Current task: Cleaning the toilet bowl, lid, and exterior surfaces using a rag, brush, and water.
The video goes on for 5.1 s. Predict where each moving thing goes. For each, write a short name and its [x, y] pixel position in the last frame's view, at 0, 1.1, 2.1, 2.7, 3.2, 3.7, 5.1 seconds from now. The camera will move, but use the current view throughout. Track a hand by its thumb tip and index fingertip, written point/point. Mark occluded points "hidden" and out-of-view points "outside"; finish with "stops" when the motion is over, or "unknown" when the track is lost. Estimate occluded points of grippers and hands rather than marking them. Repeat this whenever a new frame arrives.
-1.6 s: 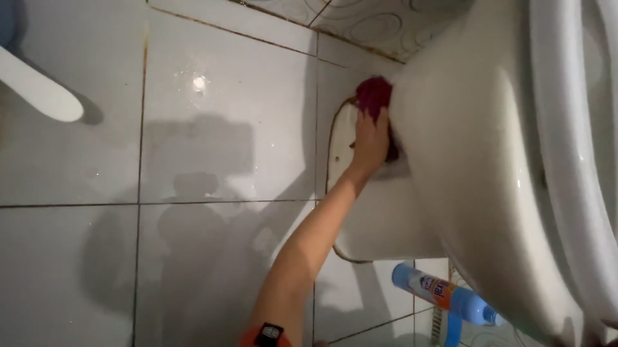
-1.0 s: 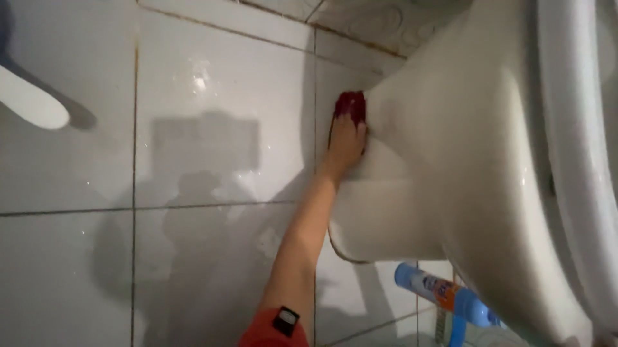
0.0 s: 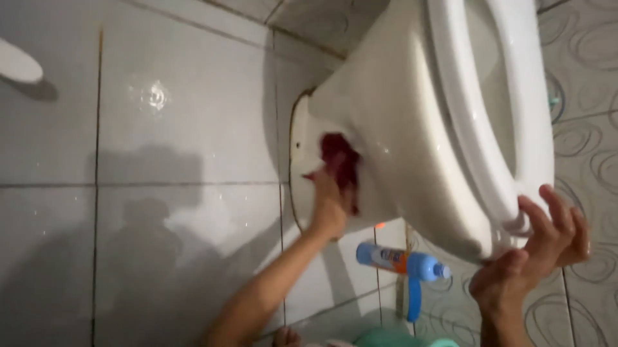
maroon rag: [340, 162] outside outside outside [538, 205] [477, 178] [545, 157]
left hand: [344, 188]/[332, 168] outside outside/[593, 208] outside unknown
right hand: [509, 242]/[514, 202] outside outside outside [530, 215]/[514, 211] [475, 190]/[457, 181] [554, 168]/[560, 134]

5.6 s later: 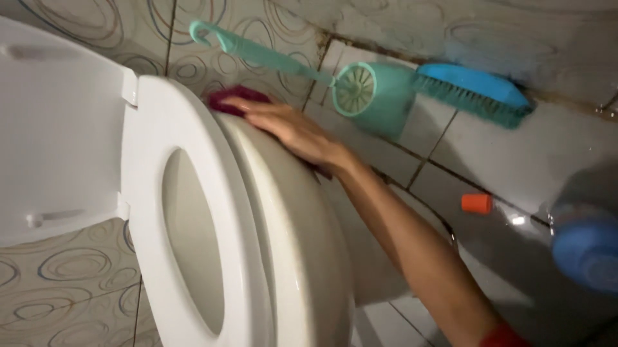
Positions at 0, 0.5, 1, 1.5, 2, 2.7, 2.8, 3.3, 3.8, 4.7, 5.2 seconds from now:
maroon rag: [241, 100] [271, 170] [322, 132] [330, 158] [380, 161] [374, 154] [283, 98] [299, 281] [395, 220] [427, 168] [581, 267]
right hand: [253, 116]/[233, 109] [297, 197]/[268, 190] [320, 165]/[307, 139] [322, 154]/[320, 142] [387, 171]/[373, 163] [379, 165]/[417, 89] [330, 137]/outside [336, 296]/[316, 270] [368, 228]/[371, 193] [420, 183]/[427, 153] [377, 261]/[372, 216]

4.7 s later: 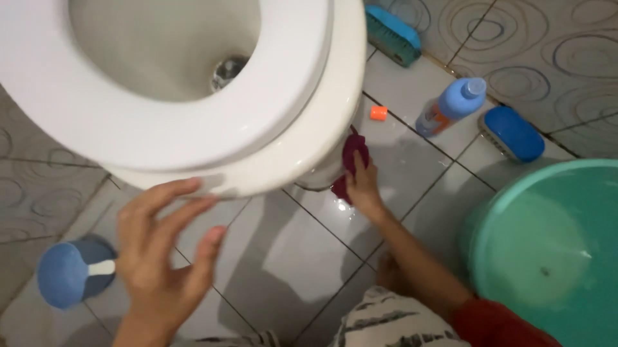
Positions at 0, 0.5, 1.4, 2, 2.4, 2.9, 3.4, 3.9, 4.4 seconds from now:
maroon rag: [353, 162] [458, 186] stops
mint green toilet brush: outside outside outside outside outside [353, 5] outside outside outside
white toilet seat: [164, 43] [164, 43] [164, 43] [164, 43] [164, 43] [164, 43] [164, 43] [253, 114] [150, 56]
left hand: [219, 225]/[205, 200] [257, 262]/[247, 239] [191, 201]/[158, 174] [372, 138]/[333, 47] outside outside outside [458, 104]/[340, 13] unknown
right hand: [348, 173]/[355, 150] [356, 191]/[365, 148] [342, 99]/[338, 93] outside outside outside outside outside unknown

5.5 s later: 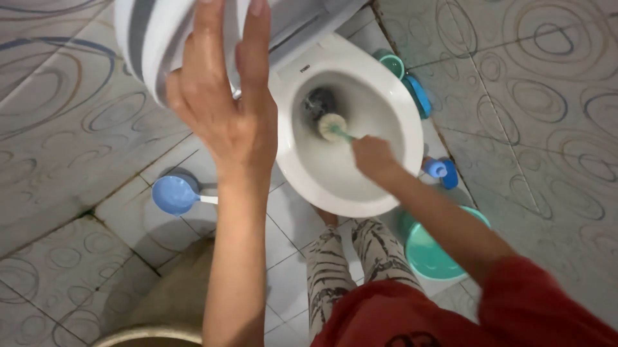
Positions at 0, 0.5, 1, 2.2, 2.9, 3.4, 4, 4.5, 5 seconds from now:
mint green toilet brush: [346, 136] [349, 106] [327, 124] [341, 124] [344, 126] [512, 95] [593, 71] [528, 33] outside
white toilet seat: [198, 43] [204, 51] [191, 57] [193, 52] [184, 31] [269, 46] [361, 97] stops
left hand: [236, 52]/[261, 13] [252, 79]/[255, 45] [258, 83]/[254, 44] [264, 90]/[252, 51] [273, 87]/[250, 50] [425, 114]/[396, 70] [464, 187]/[449, 179] [505, 78]/[513, 41] [428, 8]/outside
right hand: [360, 148]/[359, 146] [367, 124]/[365, 122] [350, 128]/[351, 127] [366, 129]/[363, 126] [362, 144]/[359, 138] [551, 155]/[551, 128] [611, 123]/[611, 103] [548, 80]/[551, 61] [426, 62]/[424, 59]

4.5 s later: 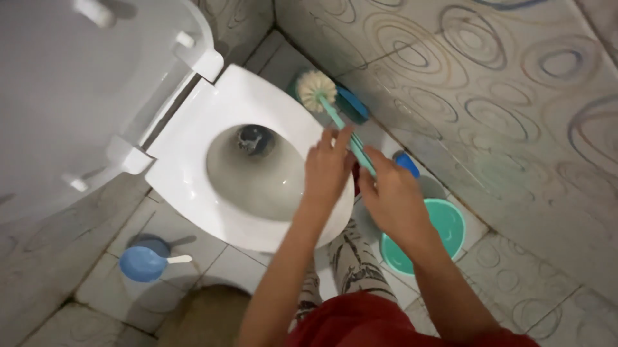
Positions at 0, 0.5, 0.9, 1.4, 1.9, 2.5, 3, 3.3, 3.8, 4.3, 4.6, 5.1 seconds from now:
mint green toilet brush: [340, 123] [292, 80] [298, 78] [302, 71] [301, 63] [304, 61] [303, 62] [307, 62] [305, 63] [298, 63] [301, 75] [299, 84]
mint green brush holder: [297, 89] [297, 89] [311, 109] [315, 99] [297, 85] [275, 65] [284, 56] [282, 58] [277, 63] stops
left hand: [350, 154]/[342, 122] [285, 81]/[284, 62] [284, 74]/[284, 55] [291, 67]/[287, 43] [292, 60]/[286, 36] [293, 56]/[289, 31] [298, 65]/[294, 38] [299, 61]/[296, 37] [298, 65]/[294, 37] [292, 63]/[287, 38] [301, 73]/[294, 61] [306, 88]/[298, 71]
right hand: [364, 171]/[367, 148] [325, 110]/[324, 105] [310, 116]/[309, 92] [305, 111]/[306, 87] [321, 134]/[324, 111] [319, 140]/[323, 119] [329, 135]/[335, 117] [332, 135]/[338, 119] [313, 89]/[321, 76] [320, 96]/[326, 86] [325, 98]/[328, 90] [329, 107]/[325, 102]

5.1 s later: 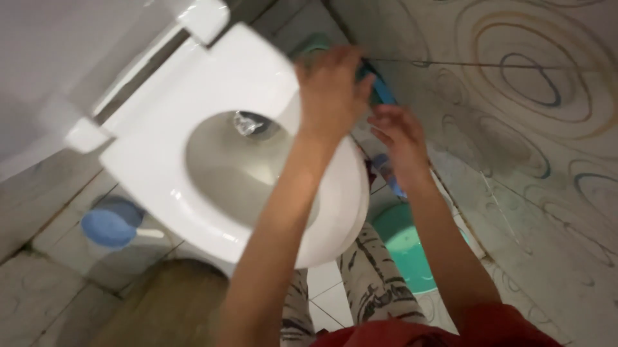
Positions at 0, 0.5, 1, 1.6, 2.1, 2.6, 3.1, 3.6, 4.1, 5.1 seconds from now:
mint green toilet brush: [340, 71] [334, 83] stops
white toilet seat: [241, 159] [241, 159] [241, 159] [241, 159] [241, 159] [241, 159] [241, 159] [241, 159] [234, 191] [161, 185]
blue water dipper with white handle: [112, 227] [112, 227] [112, 227] [112, 227] [126, 238] [4, 292] outside outside outside [314, 283]
left hand: [363, 91]/[358, 62] [181, 301]/[175, 291] outside outside outside outside [187, 336]/[186, 328] [242, 320]/[244, 304] [236, 317]/[243, 302] outside
right hand: [385, 122]/[381, 112] [259, 245]/[253, 234] outside [150, 304]/[147, 292] [128, 291]/[141, 277] outside outside outside outside outside/[340, 341]

